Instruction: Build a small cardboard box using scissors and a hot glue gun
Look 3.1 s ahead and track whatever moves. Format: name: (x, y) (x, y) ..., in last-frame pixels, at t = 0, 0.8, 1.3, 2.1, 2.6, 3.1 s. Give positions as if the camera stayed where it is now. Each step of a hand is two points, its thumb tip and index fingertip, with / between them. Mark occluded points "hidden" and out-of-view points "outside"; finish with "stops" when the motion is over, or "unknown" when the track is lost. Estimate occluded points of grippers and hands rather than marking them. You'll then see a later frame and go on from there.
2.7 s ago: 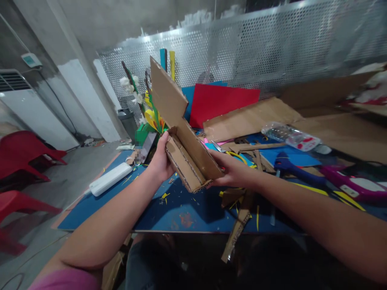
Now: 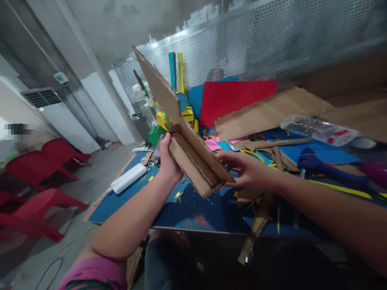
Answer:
small cardboard box: (191, 167) (190, 153) (202, 164) (206, 164) stops
notched cardboard sheet: (177, 119) (252, 57) (308, 125) (324, 134) (328, 123) (330, 127)
left hand: (169, 130)/(185, 134) (206, 165)/(189, 138) (218, 179)/(206, 143) (219, 178)/(208, 144) (216, 178)/(209, 145) (215, 180)/(209, 147)
right hand: (217, 188)/(205, 163) (214, 169)/(210, 162) (217, 163)/(210, 163) (220, 163)/(211, 160) (220, 164)/(215, 167) (220, 165)/(214, 165)

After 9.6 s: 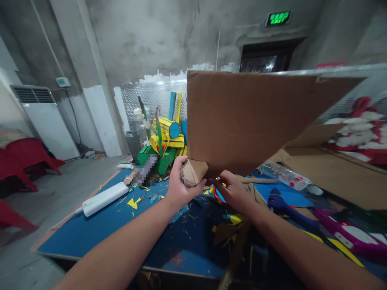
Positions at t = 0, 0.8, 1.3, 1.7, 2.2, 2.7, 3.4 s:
small cardboard box: (193, 172) (192, 187) (184, 185) (184, 191) (179, 193) (183, 186) (187, 178)
notched cardboard sheet: (245, 119) (192, 138) (185, 145) (182, 147) (180, 152) (185, 147) (209, 136)
left hand: (205, 180)/(191, 161) (184, 156)/(191, 158) (174, 154)/(189, 158) stops
right hand: (208, 180)/(209, 183) (210, 192)/(203, 169) (200, 218)/(199, 174) (201, 220)/(192, 189) (199, 222)/(188, 193) (199, 229)/(193, 181) (211, 181)/(207, 173)

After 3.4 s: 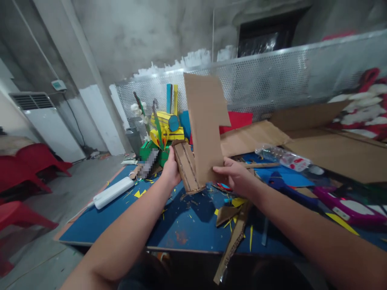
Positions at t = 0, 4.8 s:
small cardboard box: (187, 168) (195, 178)
notched cardboard sheet: (206, 125) (201, 155)
left hand: (172, 142)/(189, 148) (193, 155)/(201, 157)
right hand: (210, 168)/(207, 161) (234, 162)/(241, 166)

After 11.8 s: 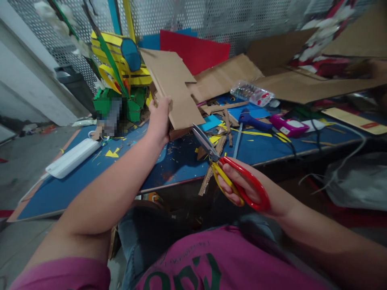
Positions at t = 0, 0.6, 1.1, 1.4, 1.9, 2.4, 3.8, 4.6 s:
small cardboard box: (177, 131) (175, 131) (172, 129) (175, 128) (179, 126) (185, 123) stops
notched cardboard sheet: (174, 87) (170, 82) (167, 74) (155, 48) (149, 8) outside outside outside
red and yellow scissors: (221, 164) (220, 163) (219, 162) (218, 164) (220, 162) (214, 133) (208, 139) (205, 137)
left hand: (167, 94)/(157, 95) (166, 92)/(150, 92) (162, 91)/(148, 91) (154, 81)/(138, 78) unknown
right hand: (219, 161)/(222, 177) (218, 160)/(219, 175) (207, 172)/(218, 177) (206, 172)/(222, 182) (209, 169)/(226, 177) (199, 143)/(210, 148) (197, 147)/(208, 153) (191, 146)/(202, 152)

